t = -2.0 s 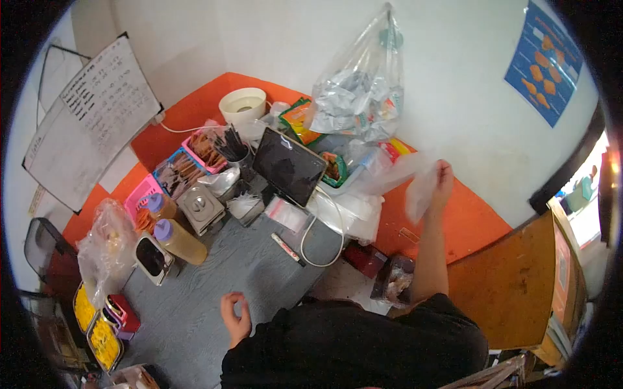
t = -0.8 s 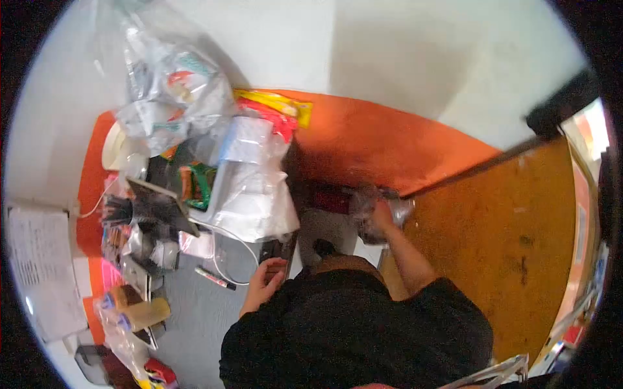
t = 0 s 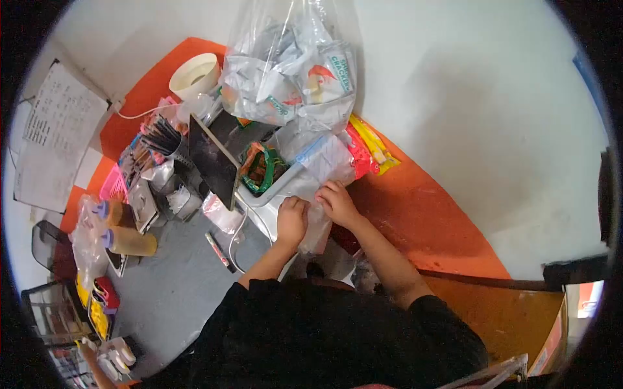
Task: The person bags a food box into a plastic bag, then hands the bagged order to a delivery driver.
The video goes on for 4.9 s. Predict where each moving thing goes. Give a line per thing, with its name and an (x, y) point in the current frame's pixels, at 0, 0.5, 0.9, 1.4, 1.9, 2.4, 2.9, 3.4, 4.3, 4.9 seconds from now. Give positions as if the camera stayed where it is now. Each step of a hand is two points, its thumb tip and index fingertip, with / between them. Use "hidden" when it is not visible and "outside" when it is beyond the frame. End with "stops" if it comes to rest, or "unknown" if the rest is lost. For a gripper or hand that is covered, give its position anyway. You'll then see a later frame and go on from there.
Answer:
clear plastic carrier bag: (311, 222) (312, 225) (311, 226) (313, 223) (311, 216) (305, 217) (311, 208) (201, 316) (157, 344) (171, 313)
left hand: (308, 211)/(308, 203) (305, 196)/(304, 198) (307, 198)/(306, 202) (301, 216)/(296, 213) (300, 220)/(292, 216) (302, 243)/(302, 230) (224, 278)/(206, 270) (214, 326)/(231, 309) (147, 361)/(141, 352) (154, 328)/(155, 325)
right hand: (318, 200)/(319, 197) (309, 203)/(313, 201) (312, 207)/(321, 207) (326, 205)/(333, 200) (323, 196)/(335, 194) (315, 200)/(318, 192) (324, 179)/(327, 177) (216, 318)/(224, 311) (175, 314)/(175, 311) (191, 288)/(194, 289)

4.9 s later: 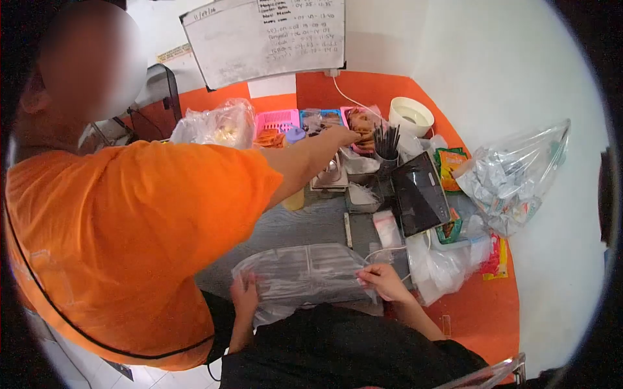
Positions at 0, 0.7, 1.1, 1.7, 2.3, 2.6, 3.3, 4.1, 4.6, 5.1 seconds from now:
clear plastic carrier bag: (304, 277) (315, 282) (329, 287) (278, 273) (305, 270) (288, 285) (312, 299) (309, 283) stops
left hand: (254, 274)/(249, 270) (292, 290)/(294, 294) (279, 310)/(274, 315) (210, 291)/(208, 289) (282, 327)/(281, 315) (228, 327)/(247, 313) (276, 335)/(277, 323) (272, 304)/(272, 303) (276, 301)/(274, 297) (277, 300)/(279, 302)
right hand: (363, 272)/(357, 273) (334, 272)/(331, 277) (377, 272)/(387, 267) (341, 261)/(339, 253) (328, 226)/(339, 223) (329, 239)/(338, 236) (353, 271)/(348, 268) (458, 235)/(456, 238) (448, 227)/(455, 214) (442, 240)/(443, 237)

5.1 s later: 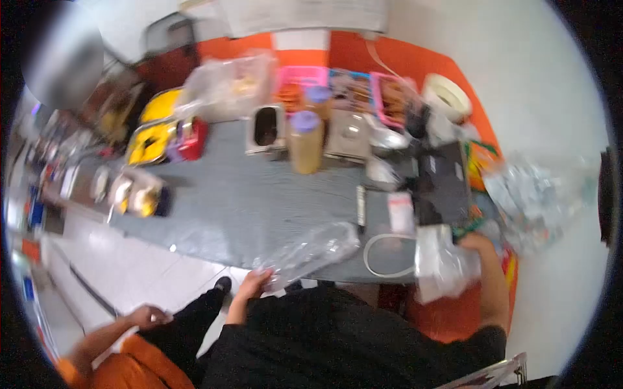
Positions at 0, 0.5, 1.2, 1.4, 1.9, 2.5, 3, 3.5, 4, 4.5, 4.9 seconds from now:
clear plastic carrier bag: (310, 253) (290, 256) (274, 274) (269, 267) (292, 267) (298, 259) (300, 249) (305, 243) (304, 247) (302, 249) (296, 250)
blue ballpoint pen: hidden hidden (231, 218) (251, 148) stops
left hand: (270, 269)/(272, 271) (257, 272)/(261, 275) (258, 293)/(261, 286) (248, 290)/(252, 282) (241, 270)/(251, 266) (260, 272)/(264, 271) (255, 256)/(246, 247) (274, 260)/(275, 247) (274, 266)/(272, 252) (286, 265)/(279, 257) (280, 263)/(274, 251)
right hand: (455, 240)/(456, 236) (476, 249)/(474, 240) (229, 220)/(236, 199) (271, 233)/(267, 202) (337, 250)/(330, 245) (343, 243)/(334, 240) (333, 246)/(343, 223) (314, 255)/(310, 235) (314, 254)/(313, 237) (301, 267)/(298, 245) (303, 258)/(303, 243)

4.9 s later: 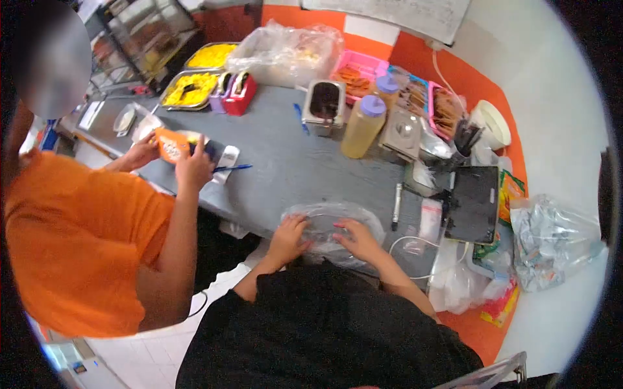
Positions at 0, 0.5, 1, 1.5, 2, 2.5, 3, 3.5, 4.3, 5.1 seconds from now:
clear plastic carrier bag: (329, 230) (334, 231) (334, 231) (332, 232) (337, 230) (327, 218) (325, 222) (323, 227) (325, 227) (327, 215)
small clear plastic packet: hidden (429, 136) (431, 141) (440, 130) (315, 228) (313, 221) hidden hidden hidden hidden
left hand: (310, 240)/(308, 226) (291, 245)/(290, 238) (282, 254)/(282, 248) (296, 252)/(279, 235) (286, 234)/(291, 233) (284, 226)/(277, 222) (278, 227)/(269, 221) (273, 234)/(259, 227) (272, 243)/(261, 235) (308, 250)/(309, 218)
right hand: (336, 239)/(338, 224) (441, 133)/(440, 132) (435, 132)/(436, 133) (449, 142)/(450, 145) (329, 239)/(326, 229) (330, 238)/(323, 229) (364, 218)/(363, 215) (356, 205)/(354, 202) (345, 212)/(344, 209) (333, 240)/(327, 222)

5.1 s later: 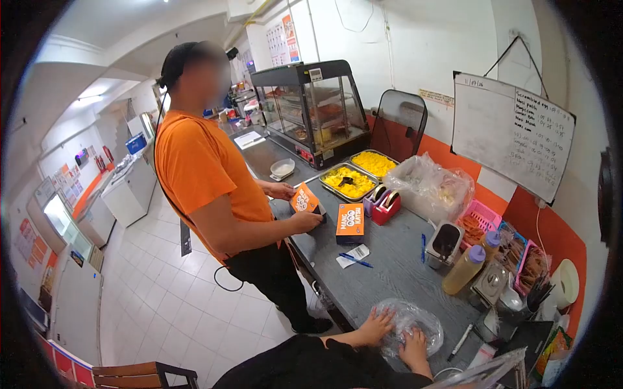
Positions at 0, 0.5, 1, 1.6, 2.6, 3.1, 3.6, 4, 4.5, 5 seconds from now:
clear plastic carrier bag: (407, 328) (408, 329) (404, 332) (406, 329) (405, 331) (404, 323) (392, 325) (398, 329) (396, 329) hidden
left hand: (378, 346)/(394, 323) (382, 345)/(394, 327) (374, 327)/(373, 321) (381, 332)/(382, 320) (377, 327)/(379, 313) (376, 328)/(377, 314) (368, 322)/(368, 309) (367, 321)/(368, 312) (366, 320)/(367, 312) (290, 356)/(308, 349)
right hand: (400, 347)/(405, 332) (401, 341)/(408, 327) (406, 344)/(416, 330) (438, 344)/(444, 336) (430, 345)/(437, 337) (434, 335)/(437, 332) (407, 333)/(410, 325) (429, 347)/(441, 336) (430, 346)/(444, 333) unknown

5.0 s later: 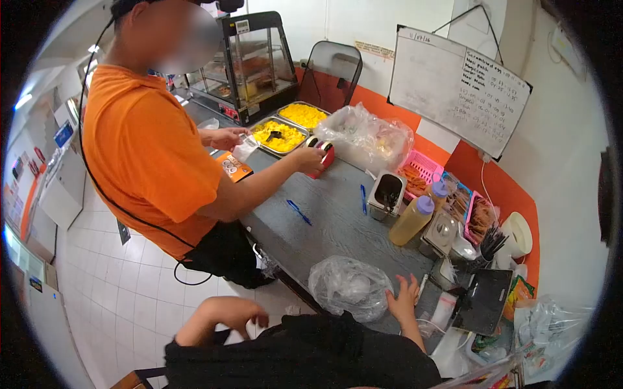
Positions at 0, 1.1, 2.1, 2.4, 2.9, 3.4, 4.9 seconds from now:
clear plastic carrier bag: hidden (348, 286) (348, 286) (349, 286) (349, 286) (349, 286) (373, 297)
stack of orange food boxes: (234, 169) (234, 169) (234, 169) (234, 169) (293, 194) (322, 185) (445, 263)
left hand: (250, 341)/(266, 328) outside (284, 294)/(284, 288) (262, 244)/(252, 240) (276, 206)/(271, 211) (287, 226)/(278, 222) (325, 264)/(317, 269)

